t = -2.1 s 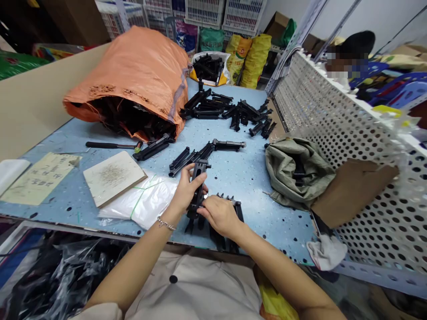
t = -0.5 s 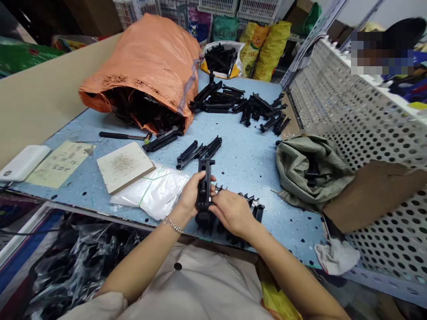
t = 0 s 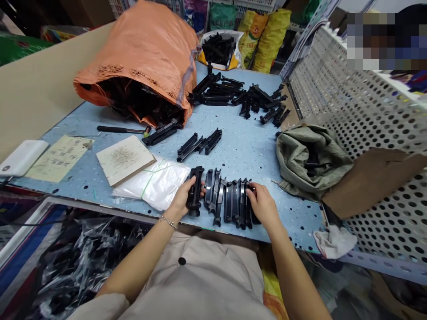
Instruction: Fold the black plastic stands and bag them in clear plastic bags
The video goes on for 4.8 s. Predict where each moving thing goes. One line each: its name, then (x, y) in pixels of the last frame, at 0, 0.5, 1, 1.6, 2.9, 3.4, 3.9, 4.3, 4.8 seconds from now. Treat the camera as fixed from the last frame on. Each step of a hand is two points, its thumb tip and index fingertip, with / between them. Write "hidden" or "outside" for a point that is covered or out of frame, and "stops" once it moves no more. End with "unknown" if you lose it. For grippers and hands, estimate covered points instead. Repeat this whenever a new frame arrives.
black plastic stand: (195, 190) (196, 194) (181, 169) (177, 169) (175, 200) (135, 211) hidden hidden hidden
black plastic stand: (211, 188) (211, 188) (211, 188) (211, 188) (211, 188) (211, 188) (204, 172) (211, 164) (160, 167)
clear plastic bag: hidden (163, 182) (156, 187) (147, 185) (158, 181) (134, 206) (85, 289) hidden hidden
clear plastic bag: hidden hidden hidden hidden hidden hidden hidden (165, 183) (158, 193)
left hand: (195, 178)/(202, 184) (177, 193)/(180, 198) (160, 181)/(153, 183) (142, 180)/(134, 181) (154, 190)/(159, 171) (145, 246)/(156, 229) (97, 270)/(95, 279) (174, 186)/(172, 189) (161, 185)/(155, 187)
right hand: (249, 193)/(249, 186) (206, 211)/(205, 194) (186, 185)/(182, 184) (182, 178)/(182, 180) (194, 197)/(180, 211) (164, 228)/(156, 209) (219, 169)/(211, 166) (223, 170)/(220, 163) (168, 183)/(169, 186)

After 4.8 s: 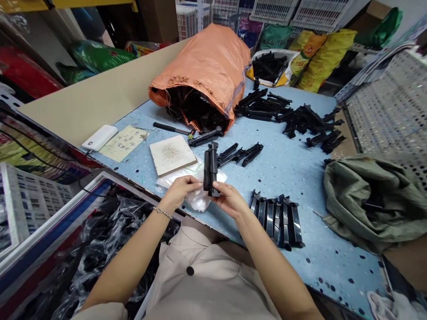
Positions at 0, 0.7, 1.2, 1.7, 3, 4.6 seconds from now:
black plastic stand: (211, 169) (213, 200) (184, 204) hidden hidden hidden
black plastic stand: (258, 212) (258, 212) (258, 212) (246, 213) (215, 179) hidden
clear plastic bag: (199, 192) (199, 189) (184, 200) hidden hidden hidden
clear plastic bag: hidden hidden hidden (201, 186) (201, 193) (136, 250)
left hand: (203, 186)/(196, 186) (191, 190)/(200, 176) (187, 240)/(201, 226) unknown
right hand: (214, 186)/(211, 188) (224, 205)/(211, 213) (217, 223)/(212, 210) (243, 217)/(250, 201) (227, 193)/(226, 192) (224, 195)/(231, 189)

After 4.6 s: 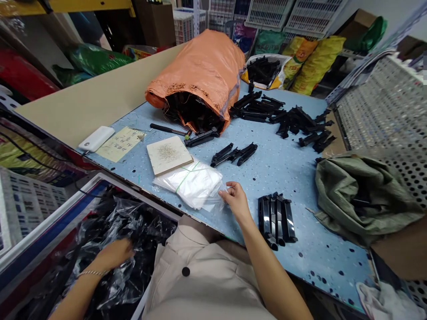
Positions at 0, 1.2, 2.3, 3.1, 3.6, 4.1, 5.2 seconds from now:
black plastic stand: (268, 220) (242, 207) (230, 204) hidden hidden hidden hidden
black plastic stand: (286, 220) (286, 220) (286, 220) (281, 217) (261, 205) (220, 175) (206, 191)
clear plastic bag: (213, 199) (207, 196) (215, 185) hidden hidden hidden hidden
left hand: (138, 253)/(131, 257) (197, 199)/(206, 201) (208, 210)/(223, 190) unknown
right hand: (219, 192)/(226, 186) (247, 226)/(251, 233) (230, 212)/(223, 219) (278, 230)/(288, 226) (271, 218)/(269, 216) (218, 190)/(213, 189) (213, 204)/(210, 205)

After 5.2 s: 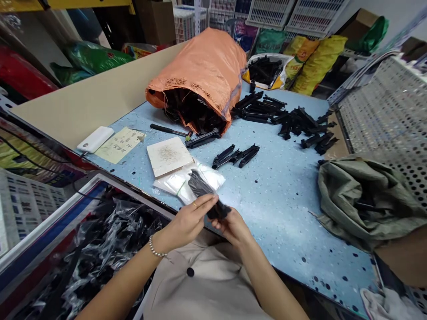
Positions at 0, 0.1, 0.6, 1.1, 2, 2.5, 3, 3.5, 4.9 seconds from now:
black plastic stand: (247, 156) (247, 156) (247, 156) (249, 177) (246, 211) (271, 191) (248, 183) (243, 187) (255, 223)
black plastic stand: (225, 157) (225, 157) (225, 157) (225, 157) (225, 157) (225, 157) (225, 157) (225, 157) (236, 158)
right hand: (216, 207)/(211, 208) (213, 209)/(210, 207) (241, 173)/(234, 163) (243, 177)/(244, 176) (246, 234)/(245, 228) (265, 219)/(253, 226) (259, 211)/(248, 210) (251, 215)/(250, 217) (235, 165)/(238, 160)

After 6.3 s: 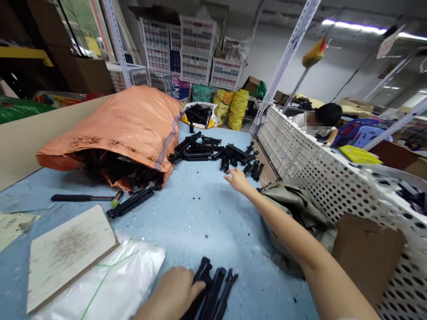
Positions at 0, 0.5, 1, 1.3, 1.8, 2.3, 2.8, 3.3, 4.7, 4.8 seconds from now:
bunch of black plastic stands: (234, 156) (222, 163) (203, 172) (178, 194) (171, 231) stops
black plastic stand: hidden hidden hidden hidden (176, 218) (163, 258) (185, 289) (184, 260) hidden hidden
black plastic stand: hidden hidden hidden hidden hidden (203, 210) (203, 210) (203, 210) (186, 279) (183, 274)

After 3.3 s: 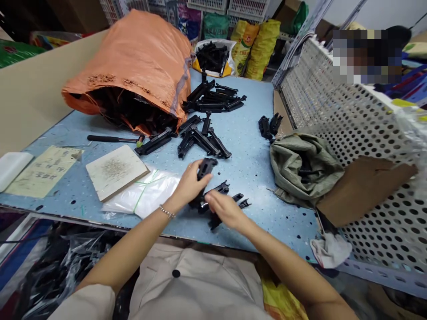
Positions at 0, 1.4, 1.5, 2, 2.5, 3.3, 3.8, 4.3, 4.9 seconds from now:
black plastic stand: (220, 144) (205, 187) (203, 185) (209, 205) (209, 210) (209, 210) (209, 210) hidden hidden
black plastic stand: (205, 143) (205, 143) (205, 143) (203, 144) (204, 176) (204, 188) (197, 205) (183, 217) (173, 188)
left hand: (210, 176)/(205, 164) (212, 171)/(213, 170) (210, 173)/(201, 162) (204, 196)/(205, 187) (212, 171)/(214, 166) (208, 175)/(210, 177) (197, 197)/(201, 196) (174, 212)/(180, 221) (159, 200)/(154, 202)
right hand: (209, 194)/(208, 202) (209, 204)/(209, 207) (211, 199)/(212, 207) (209, 150)/(210, 150) (223, 172)/(220, 177) (216, 206)/(219, 214) (250, 209)/(251, 200) (206, 218)/(200, 201) (190, 201)/(182, 200)

